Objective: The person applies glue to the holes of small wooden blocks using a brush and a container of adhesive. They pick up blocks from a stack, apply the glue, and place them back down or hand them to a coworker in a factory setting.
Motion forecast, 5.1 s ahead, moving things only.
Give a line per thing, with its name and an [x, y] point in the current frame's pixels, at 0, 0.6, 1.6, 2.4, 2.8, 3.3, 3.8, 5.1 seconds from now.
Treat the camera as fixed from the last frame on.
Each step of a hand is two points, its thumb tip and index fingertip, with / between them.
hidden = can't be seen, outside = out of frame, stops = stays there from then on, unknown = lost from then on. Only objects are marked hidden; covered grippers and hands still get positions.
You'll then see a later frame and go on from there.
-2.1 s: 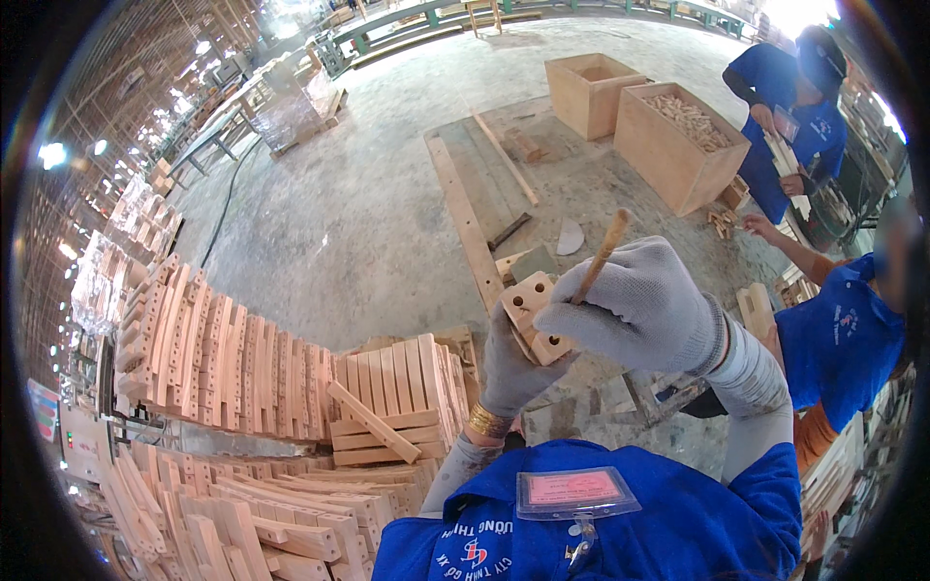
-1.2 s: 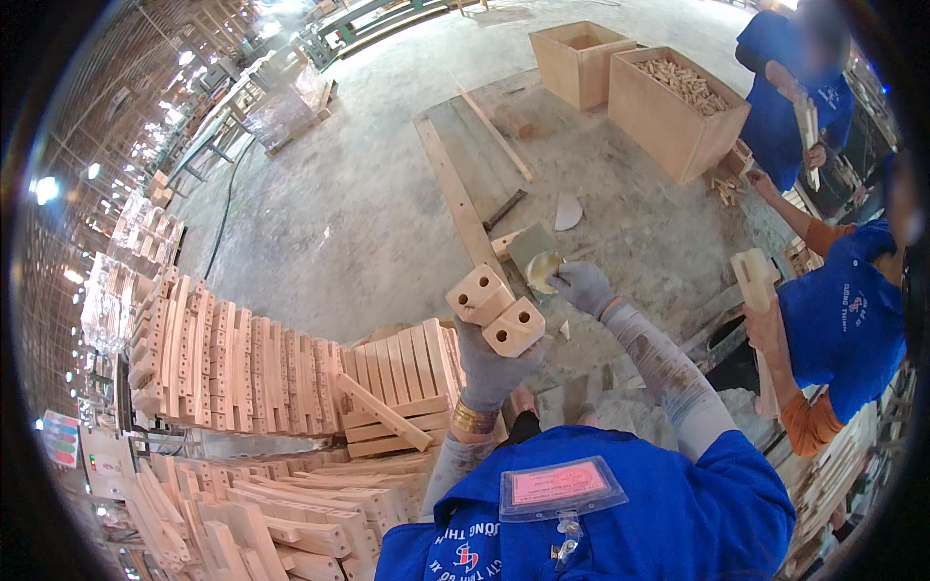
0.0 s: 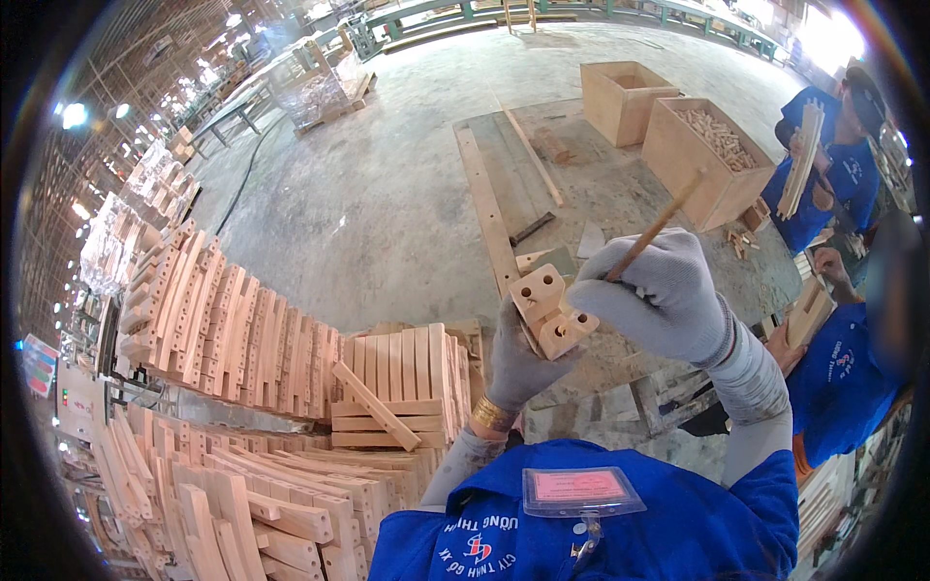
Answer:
thin wooden glue stick: [634, 254] hidden [703, 291] [651, 312] [601, 316] [599, 328] [627, 284] [665, 273]
pair of curved wooden blocks with end holes: [552, 309] [513, 320] hidden [483, 216] [437, 274] [450, 285] [460, 278] [487, 259]
left hand: [581, 346]/[532, 286] [555, 349]/[540, 323] [650, 229]/[644, 220] [518, 186]/[524, 185] [394, 247]/[403, 241] [407, 257]/[419, 252] [414, 256]/[430, 254] [436, 232]/[453, 231]
right hand: [586, 300]/[592, 294] [618, 246]/[612, 260] [716, 269]/[715, 247] [653, 321]/[652, 313] [587, 312]/[588, 310] [588, 318]/[585, 316] [634, 282]/[620, 280] [650, 261]/[638, 261]

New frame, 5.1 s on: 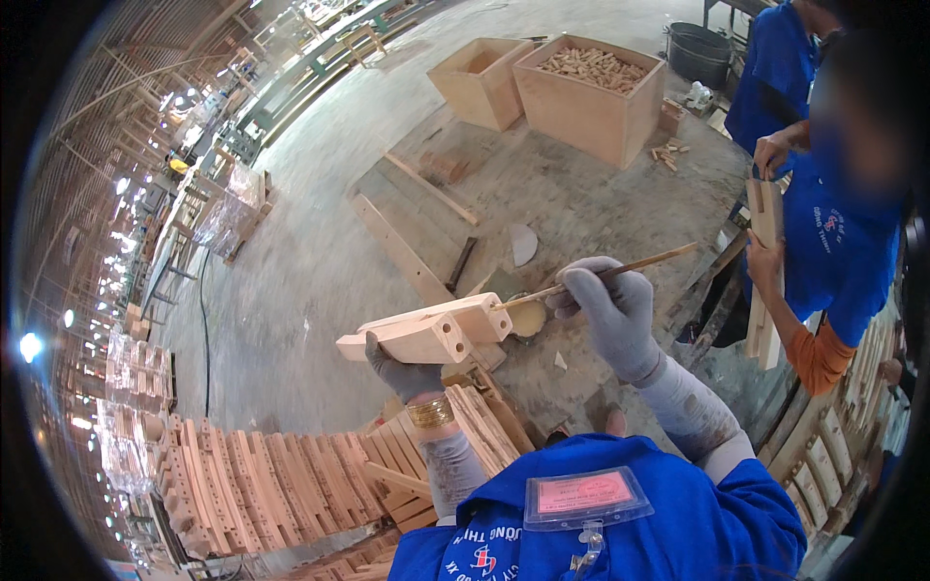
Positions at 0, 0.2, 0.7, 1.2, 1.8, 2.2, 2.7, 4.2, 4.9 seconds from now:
thin wooden glue stick: [596, 277] [615, 276] [688, 336] [801, 412] [838, 436] [695, 351] [556, 324] [606, 376] [610, 396]
pair of curved wooden blocks with end holes: [427, 331] [422, 313] [471, 271] [639, 295] [689, 303] [485, 352] [409, 383] [430, 374] [426, 375]
left hand: [366, 335]/[384, 322] [361, 317]/[381, 302] [396, 258]/[417, 241] [648, 294]/[632, 266] [675, 303]/[645, 257] [401, 366]/[416, 333] [355, 388]/[369, 375] [373, 379]/[390, 352] [363, 386]/[379, 358]
right hand: [573, 276]/[561, 279] [601, 269]/[586, 270] [650, 325]/[643, 313] [796, 416]/[791, 402] [834, 428]/[835, 421] [685, 354]/[679, 347] [546, 326]/[545, 319] [555, 388]/[544, 379] [585, 403]/[570, 395]

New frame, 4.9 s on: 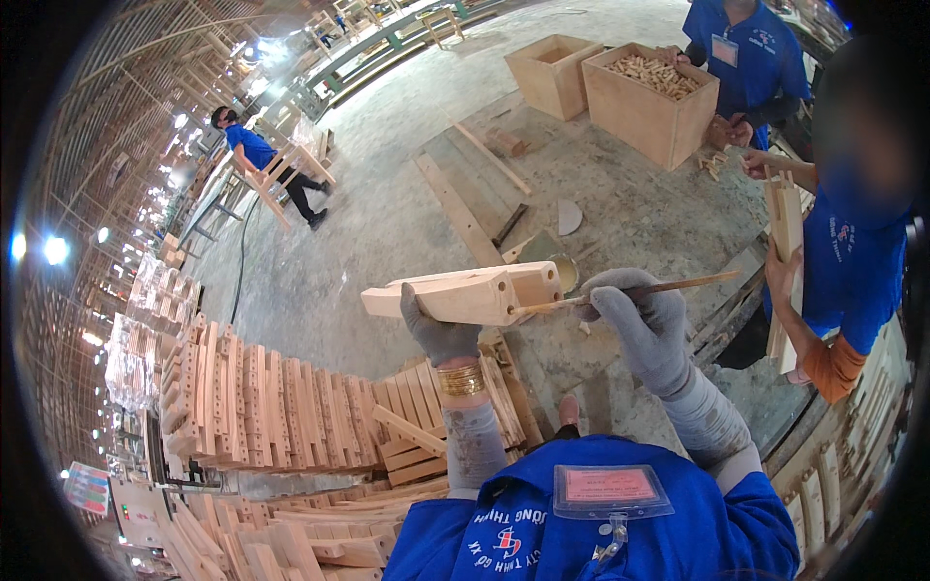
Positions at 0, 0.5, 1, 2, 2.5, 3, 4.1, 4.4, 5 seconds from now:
thin wooden glue stick: [625, 293] [623, 305] [667, 284] [697, 285] [748, 332] [724, 379] [493, 391] [491, 397] [486, 407]
pair of curved wooden blocks with end holes: [462, 295] [464, 295] [460, 289] [490, 253] [557, 197] [612, 208] [549, 244] stops
single wooden rail with a row of holes: [414, 433] [414, 433] [414, 433] [414, 433] [414, 433] [414, 433] [416, 424] [412, 396] [417, 395]
left hand: [404, 288]/[423, 273] [402, 288]/[426, 273] [395, 283]/[413, 267] [418, 240]/[433, 229] [535, 185]/[524, 180] [638, 207]/[599, 201] [423, 419]/[405, 435] [429, 408]/[409, 409] [470, 439]/[466, 420]
right hand: [602, 295]/[590, 288] [583, 311]/[576, 299] [655, 279]/[640, 272] [673, 284]/[667, 272] [737, 338]/[742, 320] [716, 378]/[720, 365] [478, 402]/[483, 386] [485, 412]/[499, 414] [482, 414]/[491, 416]

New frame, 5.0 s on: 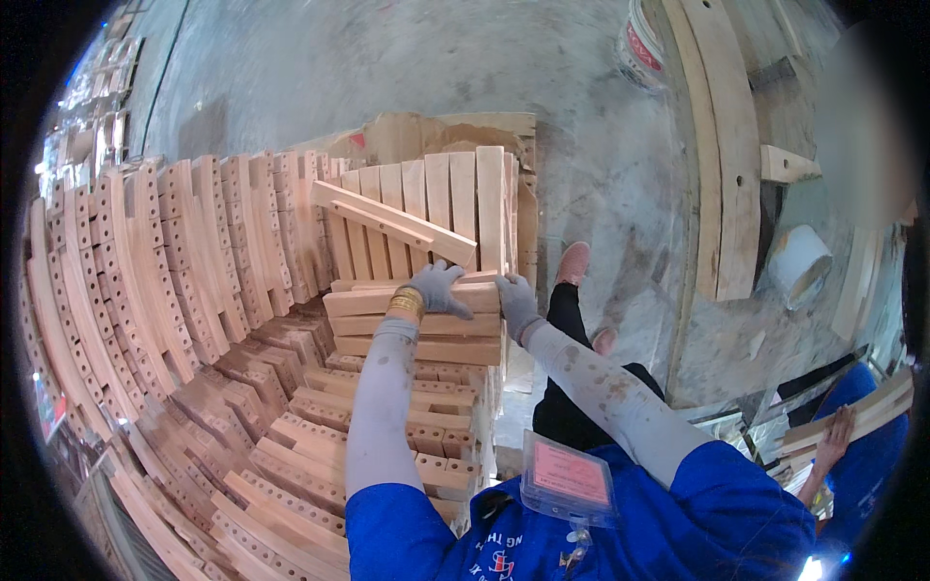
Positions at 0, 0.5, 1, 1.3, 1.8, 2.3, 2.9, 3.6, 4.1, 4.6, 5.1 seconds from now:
thin wooden glue stick: [512, 289] [498, 292] [544, 343] [559, 347] [409, 336] hidden hidden hidden hidden [810, 324] [798, 335]
pair of curved wooden blocks with end holes: [416, 295] [408, 296] [456, 304] [438, 302] [366, 353] hidden hidden hidden hidden hidden hidden
left hand: [467, 320]/[461, 270] [463, 323]/[460, 276] [436, 296]/[421, 249] [412, 274]/[375, 235] [378, 260]/[305, 232] unknown
right hand: [492, 276]/[498, 273] [482, 286]/[488, 277] [517, 327]/[512, 287] [531, 341]/[529, 291] [349, 374]/[372, 240] unknown

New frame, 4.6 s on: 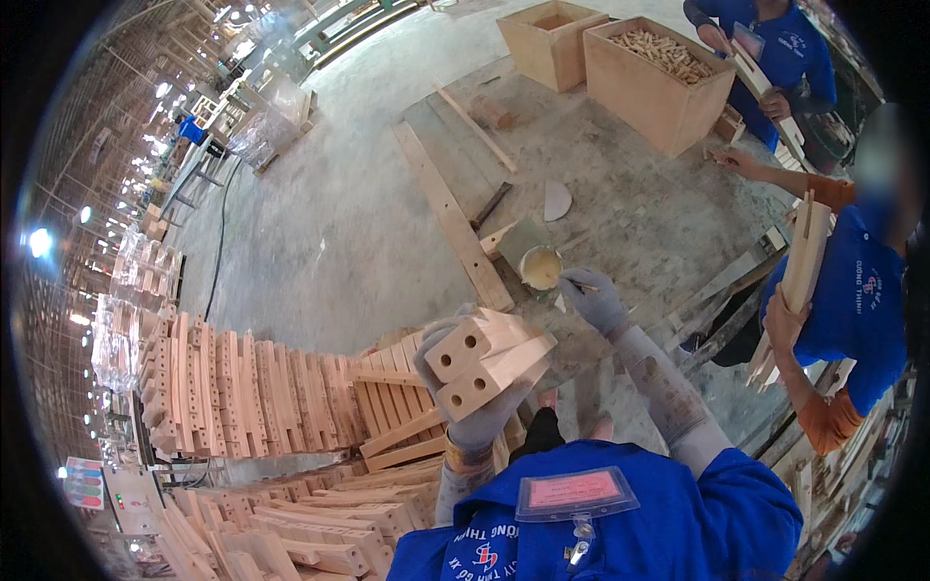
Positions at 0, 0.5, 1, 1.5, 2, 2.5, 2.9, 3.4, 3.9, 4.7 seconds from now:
thin wooden glue stick: [573, 283] [580, 296] [581, 247] [574, 171] [518, 204] [542, 165] [486, 212] [487, 188] [458, 216] [564, 190]
pair of curved wooden blocks with end holes: [477, 362] [474, 338] [486, 326] [522, 297] stops
left hand: [521, 375]/[458, 337] [516, 357]/[462, 322] [533, 342]/[472, 304] [564, 316]/[506, 275] stops
right hand: [564, 283]/[563, 276] [570, 296]/[567, 292] [601, 233]/[592, 241] [513, 210]/[549, 195] [469, 268]/[538, 245] [461, 244]/[514, 219] [437, 285]/[494, 255] [429, 262]/[497, 242] [428, 284]/[488, 257] [490, 254]/[531, 242]

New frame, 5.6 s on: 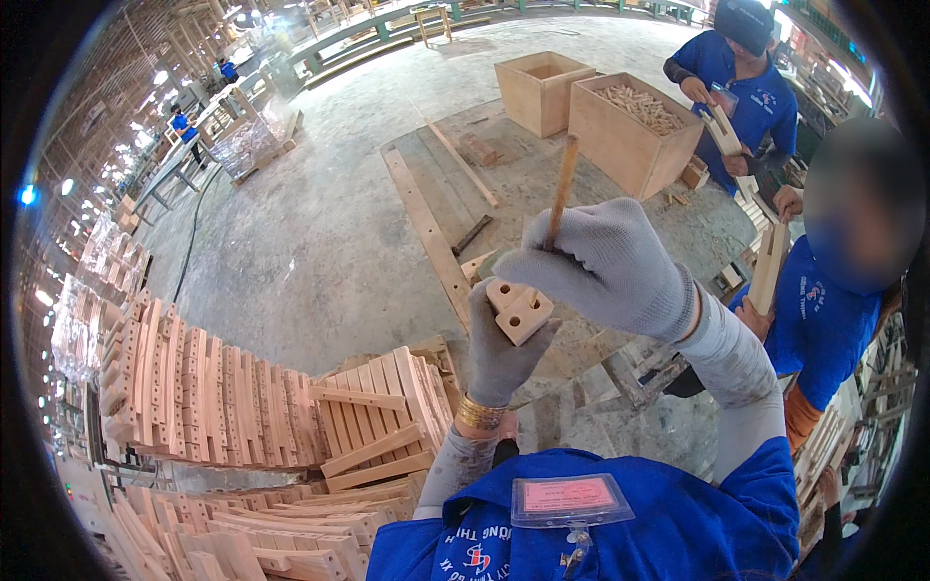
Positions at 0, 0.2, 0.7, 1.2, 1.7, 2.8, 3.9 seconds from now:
thin wooden glue stick: [554, 225] [580, 214] [539, 294] [559, 278] [587, 206] [584, 194] [563, 192]
pair of curved wooden blocks with end holes: [519, 306] [519, 300] [453, 334] [457, 327] [506, 296] [511, 296] [514, 298]
left hand: [556, 323]/[505, 283] [555, 323]/[503, 282] [494, 346]/[444, 321] [500, 341]/[447, 314] [542, 313]/[494, 274] [546, 312]/[498, 275] [544, 315]/[503, 278]
right hand: [516, 272]/[556, 265] [538, 235]/[562, 244] [525, 293]/[531, 292] [555, 273]/[548, 277] [540, 232]/[539, 228] [539, 224]/[545, 222] [523, 214]/[537, 215]

